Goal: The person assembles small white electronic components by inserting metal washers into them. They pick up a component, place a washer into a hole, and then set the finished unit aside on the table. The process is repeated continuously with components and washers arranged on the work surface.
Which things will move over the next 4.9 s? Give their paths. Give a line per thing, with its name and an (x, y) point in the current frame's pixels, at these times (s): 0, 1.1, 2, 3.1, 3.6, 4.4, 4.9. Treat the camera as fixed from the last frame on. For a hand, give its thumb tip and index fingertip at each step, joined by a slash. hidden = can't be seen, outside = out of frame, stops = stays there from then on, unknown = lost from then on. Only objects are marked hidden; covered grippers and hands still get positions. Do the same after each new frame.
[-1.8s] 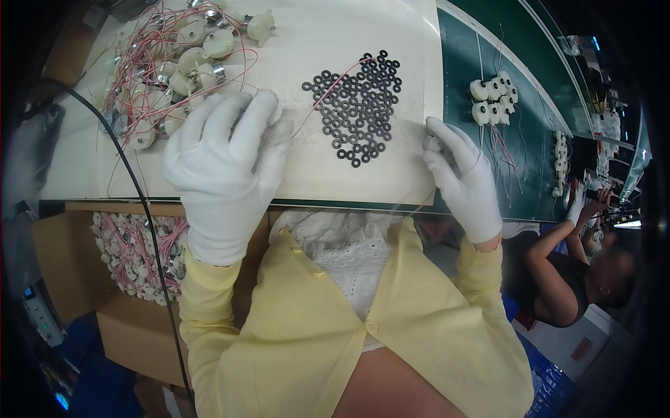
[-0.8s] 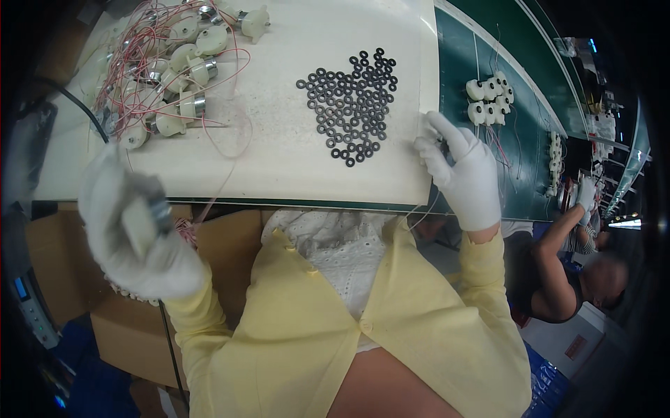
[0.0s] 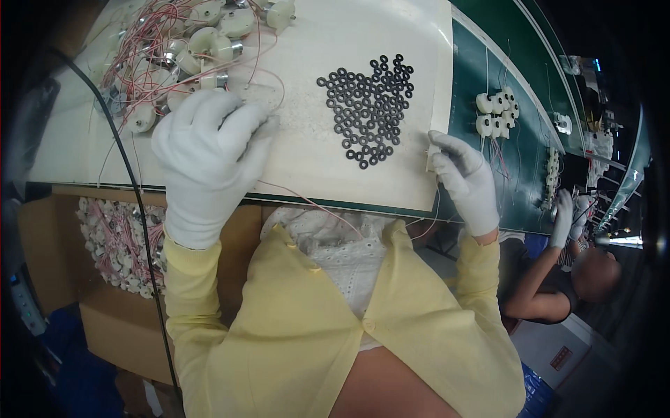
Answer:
white wired motor component: (435, 158) (408, 137) (436, 152) (464, 168) (460, 123) (477, 112) (477, 112)
white wired motor component: (239, 141) (202, 145) (207, 143) (203, 145) (207, 142) (413, 232) (449, 221)
white wired motor component: hidden hidden hidden hidden hidden (290, 10) (264, 10)
dark metal washer: hidden (396, 139) (425, 147) (465, 166) (461, 119) (486, 111) (486, 111)
left hand: (254, 120)/(251, 99) (232, 119)/(219, 108) (224, 112)/(215, 107) (208, 113)/(202, 112) (210, 113)/(204, 111) (382, 252)/(384, 204) (292, 23)/(292, 8)
right hand: (433, 162)/(429, 137) (421, 152)/(410, 133) (437, 152)/(432, 135) (454, 188)/(461, 181) (446, 131)/(456, 130) (423, 138)/(327, 181) (474, 140)/(434, 217)

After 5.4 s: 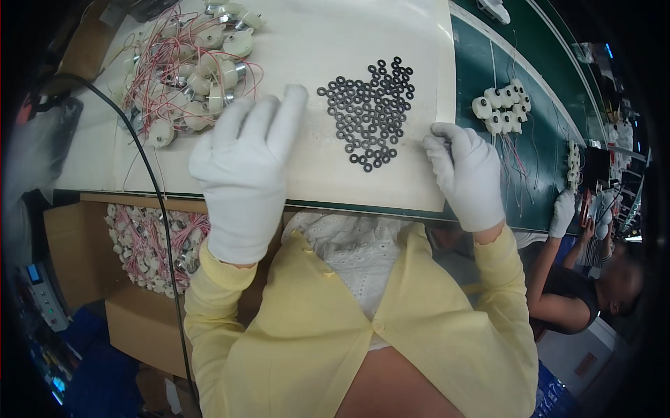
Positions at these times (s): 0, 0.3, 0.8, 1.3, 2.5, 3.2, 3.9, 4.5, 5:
white wired motor component: (440, 148) (438, 150) (422, 139) (414, 129) (466, 144) (486, 131) stops
white wired motor component: (262, 120) (242, 122) (267, 133) (267, 134) (253, 137) (339, 219) (503, 215) (424, 156) (419, 147)
white wired motor component: hidden hidden hidden hidden hidden (269, 7) (231, 12) (264, 69) (265, 138)
dark metal washer: hidden hidden hidden (399, 127) (472, 138) (492, 129) stops
left hand: (270, 136)/(291, 92) (270, 132)/(277, 98) (290, 142)/(297, 114) (295, 141)/(295, 116) (283, 144)/(286, 116) (358, 212)/(364, 165) (262, 23)/(251, 19) (292, 90)/(300, 49) (290, 129)/(270, 79)
right hand: (425, 147)/(436, 132) (430, 156)/(431, 130) (424, 146)/(417, 118) (428, 139)/(411, 125) (459, 158)/(462, 145) (333, 239)/(326, 212) (520, 199)/(479, 167) (421, 160)/(419, 140) (421, 154)/(414, 130)

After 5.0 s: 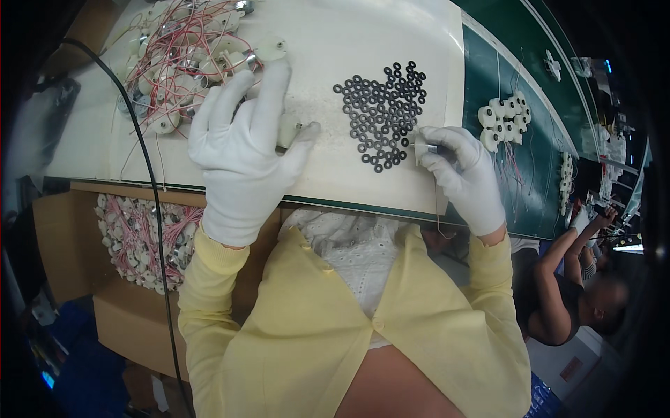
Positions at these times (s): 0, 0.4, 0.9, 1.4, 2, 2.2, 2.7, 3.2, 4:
white wired motor component: (426, 150) (431, 147) (415, 141) (436, 161) (460, 183) (487, 167) (499, 149) stops
white wired motor component: (285, 130) (285, 126) (286, 126) (290, 127) stops
dark metal washer: hidden hidden (404, 143) (426, 159) (473, 161) (486, 162) (496, 143) stops
left hand: (301, 123)/(288, 70) (300, 120)/(290, 97) (304, 120)/(288, 100) (299, 118)/(291, 96) (291, 119)/(286, 98) (283, 119)/(282, 96) stops
right hand: (427, 158)/(423, 133) (431, 156)/(430, 135) (428, 153)/(423, 141) (443, 164)/(436, 153) (448, 179)/(464, 170) (469, 173)/(477, 172) (493, 168)/(496, 155) (500, 156)/(506, 142) (510, 168)/(507, 145)

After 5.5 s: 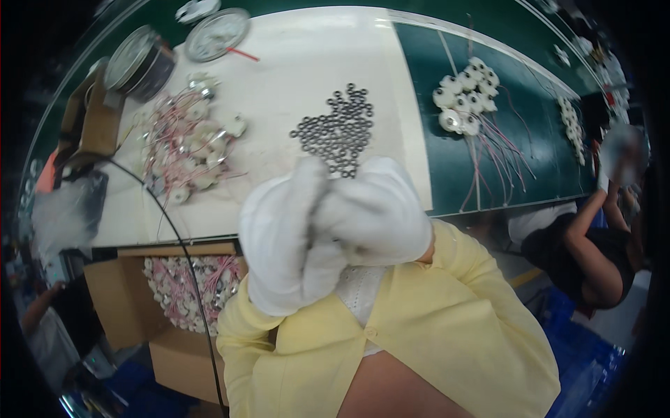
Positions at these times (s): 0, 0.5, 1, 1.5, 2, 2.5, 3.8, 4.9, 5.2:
white wired motor component: (325, 225) (442, 180) (404, 169) (385, 165) (410, 180) (443, 178) (483, 125) stops
white wired motor component: (233, 127) (229, 128) (281, 175) (284, 174) (283, 175) (279, 177) (265, 185) (329, 200) (429, 148)
white wired motor component: hidden hidden hidden hidden hidden hidden hidden (187, 84) (212, 99)
dark metal washer: hidden hidden hidden (338, 165) (373, 183) (432, 170) (489, 118) hidden hidden
left hand: (332, 228)/(306, 157) (255, 124)/(240, 109) (289, 167)/(273, 148) (292, 168)/(275, 152) (291, 169)/(275, 151) (286, 171)/(274, 152) (269, 175)/(265, 154) (316, 172)/(294, 120) (236, 55)/(215, 42)
right hand: (325, 241)/(302, 202) (428, 168)/(425, 141) (401, 174)/(393, 153) (393, 176)/(377, 159) (418, 183)/(404, 169) (453, 163)/(447, 148) (480, 123)/(488, 119) (324, 228)/(297, 158) (442, 139)/(382, 120)

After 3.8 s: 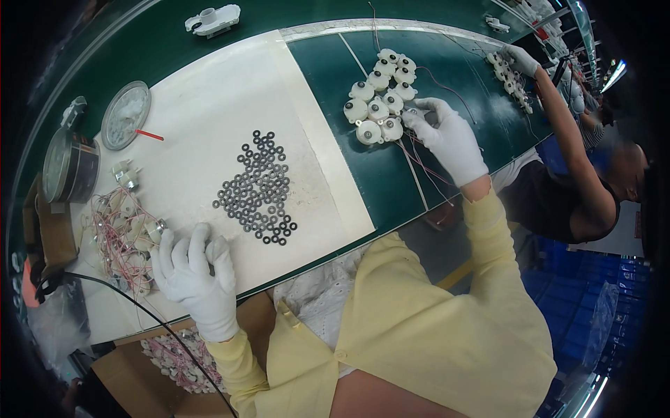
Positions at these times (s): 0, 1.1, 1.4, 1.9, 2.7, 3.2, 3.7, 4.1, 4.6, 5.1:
white wired motor component: (213, 254) (248, 284) (329, 201) (391, 182) (324, 211) (314, 208) (333, 224) (350, 202) (370, 191) (428, 108)
white wired motor component: hidden (99, 212) (130, 206) (164, 200) (210, 241) (222, 258) (226, 254) (228, 252) stops
dark metal washer: hidden hidden hidden hidden hidden (301, 211) (321, 230) (338, 206) (367, 184) (427, 104)
left hand: (213, 244)/(202, 226) (235, 254)/(194, 219) (140, 143)/(119, 135) (193, 187)/(186, 174) (220, 225)/(207, 211) (236, 241)/(220, 221) (238, 244)/(223, 221) (235, 243)/(221, 221) (229, 246)/(216, 223) (227, 248)/(212, 226)
right hand: (408, 116)/(416, 107) (260, 303)/(212, 250) (349, 176)/(281, 178) (395, 160)/(363, 156) (330, 217)/(316, 198) (333, 221)/(311, 207) (347, 224)/(330, 216) (354, 197)/(342, 182) (360, 201)/(362, 168) (433, 120)/(424, 85)

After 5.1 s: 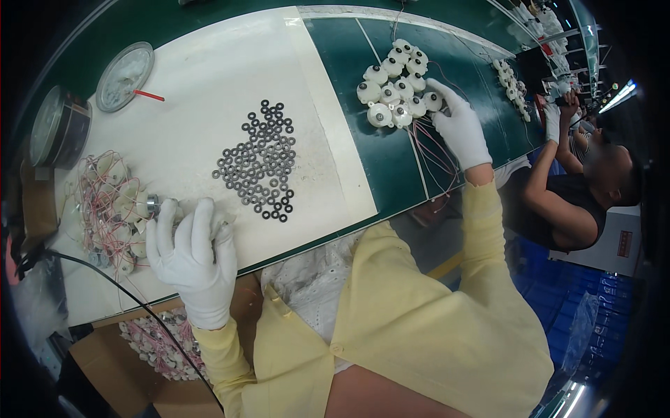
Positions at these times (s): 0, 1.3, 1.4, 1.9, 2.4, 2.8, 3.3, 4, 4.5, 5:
white wired motor component: (218, 224) (347, 176) (332, 181) (296, 187) (287, 202) (318, 205) (359, 169) (347, 188) (339, 193) (315, 204)
white wired motor component: (147, 205) (154, 205) (170, 198) (166, 206) stops
white wired motor component: hidden (181, 234) (210, 229) (224, 220) (238, 222) (239, 220) (230, 230) (233, 227) (234, 225) (239, 224)
dark metal washer: hidden hidden hidden hidden (291, 198) (322, 203) (313, 196) stops
left hand: (219, 224)/(205, 199) (195, 220)/(181, 203) (214, 221)/(203, 205) (224, 216)/(208, 194) (237, 218)/(220, 192) (238, 217)/(219, 191) (234, 220)/(216, 192) (233, 220)/(216, 191) stops
right hand: (435, 113)/(430, 80) (337, 169)/(336, 166) (328, 180)/(328, 162) (320, 187)/(305, 160) (311, 199)/(303, 173) (333, 205)/(331, 186) (381, 150)/(378, 142) (368, 208)/(347, 192) (354, 198)/(342, 167) (341, 204)/(326, 177)

